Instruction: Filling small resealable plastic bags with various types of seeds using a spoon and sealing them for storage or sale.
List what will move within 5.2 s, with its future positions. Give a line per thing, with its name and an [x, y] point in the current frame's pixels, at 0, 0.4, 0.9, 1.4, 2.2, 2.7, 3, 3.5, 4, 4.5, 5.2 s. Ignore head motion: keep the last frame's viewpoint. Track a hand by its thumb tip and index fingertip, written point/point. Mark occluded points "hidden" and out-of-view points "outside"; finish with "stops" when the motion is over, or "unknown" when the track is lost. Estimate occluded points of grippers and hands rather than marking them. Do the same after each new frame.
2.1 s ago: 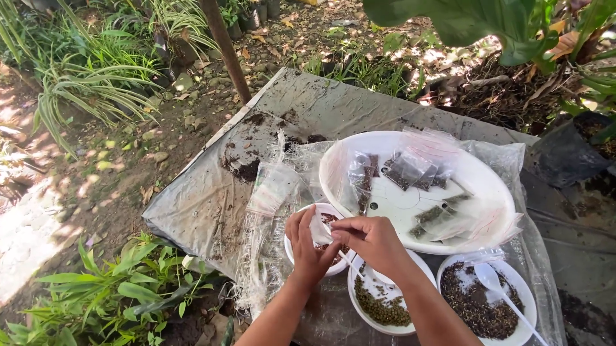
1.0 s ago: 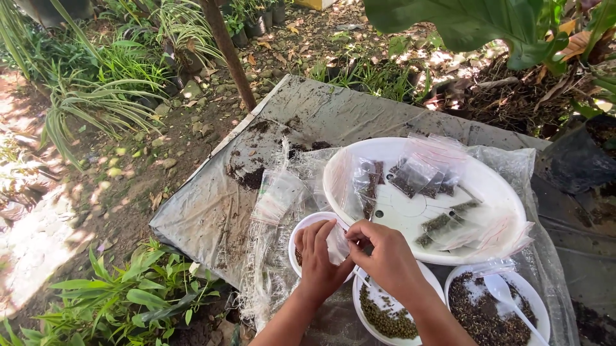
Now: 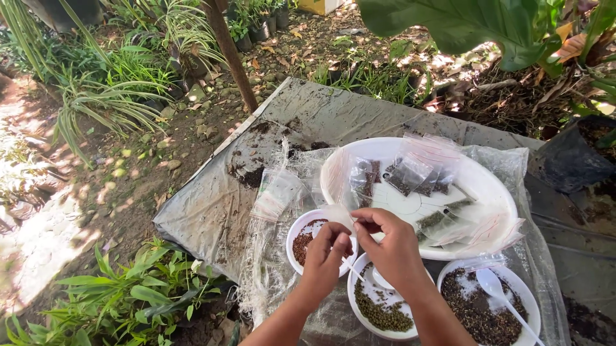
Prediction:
small clear zip bag (red seeds): [339, 217] [340, 214] [340, 229] [335, 233] [329, 241] [321, 251] [323, 247] [300, 236] [297, 243] [307, 248] [301, 246]
white plastic spoon: [352, 268] [352, 268] [352, 268] [352, 268] [352, 268] [341, 257] [335, 251] [327, 243] [327, 238] [343, 243] [332, 239]
left hand: [346, 235]/[350, 239] [343, 231]/[351, 237] [343, 235]/[339, 249] [347, 250]/[344, 265] [345, 257]/[339, 221] [340, 270]/[332, 225] [338, 264]/[330, 229] [311, 245]/[297, 219] [304, 239]/[297, 222] [311, 243]/[307, 228] [307, 241]/[302, 227]
right hand: [358, 227]/[351, 215] [351, 238]/[343, 221] [353, 234]/[348, 223] [351, 239]/[341, 231] [344, 244]/[338, 234] [336, 253]/[332, 236] [332, 251]/[326, 241] [344, 264]/[339, 260] [346, 257]/[341, 248] [365, 254]/[367, 254] [352, 251]/[352, 246]

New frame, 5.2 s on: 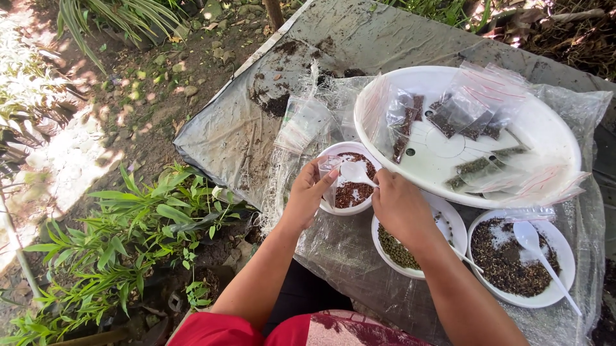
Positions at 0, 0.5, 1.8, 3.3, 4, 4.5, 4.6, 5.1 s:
small clear zip bag (red seeds): [328, 180] [321, 181] [318, 179] [327, 178] [345, 178] [333, 172] [328, 172] [316, 169]
white plastic spoon: [360, 176] [354, 181] [350, 186] [356, 188] [368, 177] [382, 165] [374, 171] [356, 183]
left hand: [336, 174]/[329, 161] [328, 170]/[324, 158] [327, 170]/[326, 157] [335, 178]/[329, 161] [368, 190]/[348, 160] [326, 168]/[333, 154] [306, 157]/[333, 151] [304, 160]/[316, 142]
right hand: [380, 191]/[380, 185] [372, 193]/[373, 190] [374, 200]/[370, 197] [370, 193]/[368, 194] [386, 187]/[385, 182] [398, 181]/[398, 174] [393, 188]/[388, 184] [374, 197]/[366, 195]

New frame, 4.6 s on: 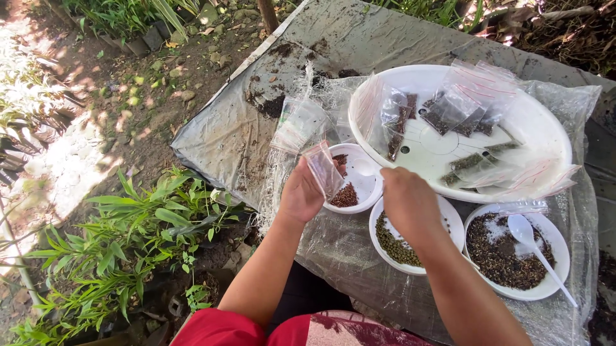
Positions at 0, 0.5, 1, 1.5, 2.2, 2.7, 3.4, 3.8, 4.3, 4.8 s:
small clear zip bag (red seeds): [323, 170] [311, 167] [333, 170] [319, 168] [345, 165] [359, 163] [365, 161] [355, 166] [351, 176] [356, 181]
white plastic spoon: [369, 168] [351, 181] [361, 157] [361, 174] stops
left hand: [300, 156]/[328, 150] [298, 159]/[311, 141] [349, 181]/[335, 151] [306, 160]/[322, 145] [354, 193]/[346, 174] [355, 177]/[355, 171] [355, 181]/[351, 165] [355, 187]/[358, 170] [357, 185]/[352, 171] [360, 185]/[362, 180]
right hand: [387, 184]/[383, 181] [369, 194]/[362, 193] [391, 177]/[382, 162] [382, 192]/[377, 184] [367, 175]/[367, 173] [367, 184]/[365, 174] [359, 187]/[358, 176] [361, 183]/[361, 177] stops

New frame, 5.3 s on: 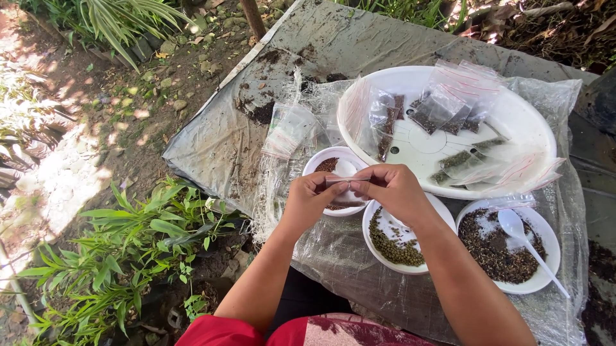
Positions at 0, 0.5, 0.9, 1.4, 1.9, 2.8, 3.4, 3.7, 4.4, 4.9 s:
small clear zip bag (red seeds): [346, 185] [353, 186] [397, 142] [375, 143] [386, 146] stops
small clear zip bag (empty): hidden hidden hidden hidden hidden [284, 134] [286, 129] [302, 141] [300, 161] [308, 151]
left hand: [349, 187]/[350, 183] [345, 178]/[347, 182] [319, 164]/[324, 163] [292, 164]/[299, 152] [290, 166]/[279, 149] [285, 166]/[271, 152] [287, 164]/[274, 145] [300, 169]/[301, 155] [309, 174]/[309, 189] [307, 173]/[312, 179]
right hand: [352, 183]/[351, 179] [361, 170]/[357, 180] [421, 133]/[412, 133] [374, 134]/[377, 126] [312, 150]/[311, 140] [284, 147]/[293, 131] [293, 137]/[293, 133] [301, 161]/[300, 155] [319, 172]/[309, 173] [319, 185]/[313, 185]

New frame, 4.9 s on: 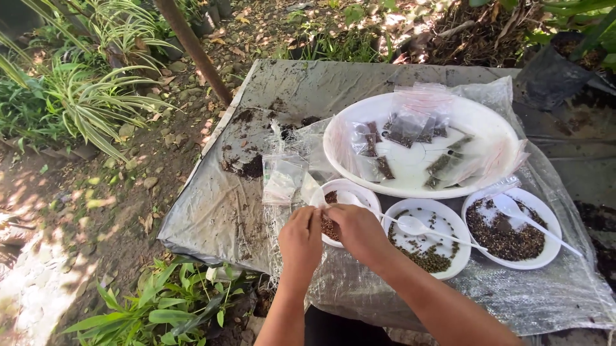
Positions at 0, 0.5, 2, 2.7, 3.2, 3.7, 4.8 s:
small clear zip bag (empty): [312, 192] [322, 196] [313, 204] [343, 209] [409, 226] [480, 239] [481, 231]
bluish-white plastic spoon: [517, 212] [517, 212] [517, 212] [517, 212] [517, 212] [512, 212] [513, 257]
left hand: [317, 213]/[322, 218] [333, 225]/[333, 232] [323, 211]/[301, 182] [365, 227]/[331, 190] [417, 232]/[401, 202] [501, 259]/[473, 215] [494, 240]/[476, 205]
right hand: [332, 221]/[327, 223] [336, 204]/[334, 208] [338, 209]/[333, 205] [345, 214]/[345, 211] [420, 226]/[417, 217] [545, 233]/[538, 225] [571, 273]/[550, 262]

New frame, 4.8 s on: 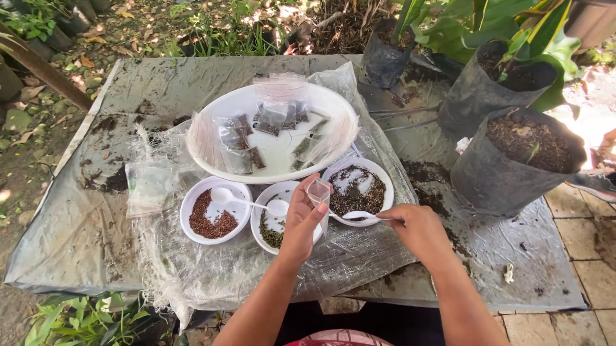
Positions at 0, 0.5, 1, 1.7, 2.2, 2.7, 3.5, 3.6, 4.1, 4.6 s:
small clear zip bag (empty): [319, 199] [307, 204] [310, 207] [295, 209] [298, 208] [301, 207] [296, 209] [296, 208] [294, 209] [303, 208]
bluish-white plastic spoon: [364, 215] [352, 192] [375, 206] [365, 186] [345, 199] [371, 179] [389, 191] [386, 199] [380, 178] [367, 192]
left hand: [325, 205]/[315, 177] [312, 212]/[306, 182] [315, 212]/[315, 189] [296, 212]/[298, 188] [299, 209]/[301, 187] [303, 209]/[305, 187] [299, 210]/[301, 188] [299, 210]/[301, 188] [297, 212]/[300, 189] [304, 210]/[306, 188]
right hand: [391, 219]/[379, 214] [370, 206]/[361, 199] [408, 215]/[391, 206] [390, 198]/[380, 189] [373, 207]/[360, 200] [392, 196]/[384, 186] [414, 210]/[404, 202] [406, 218]/[397, 213] [400, 197]/[394, 187] [384, 205]/[377, 198]

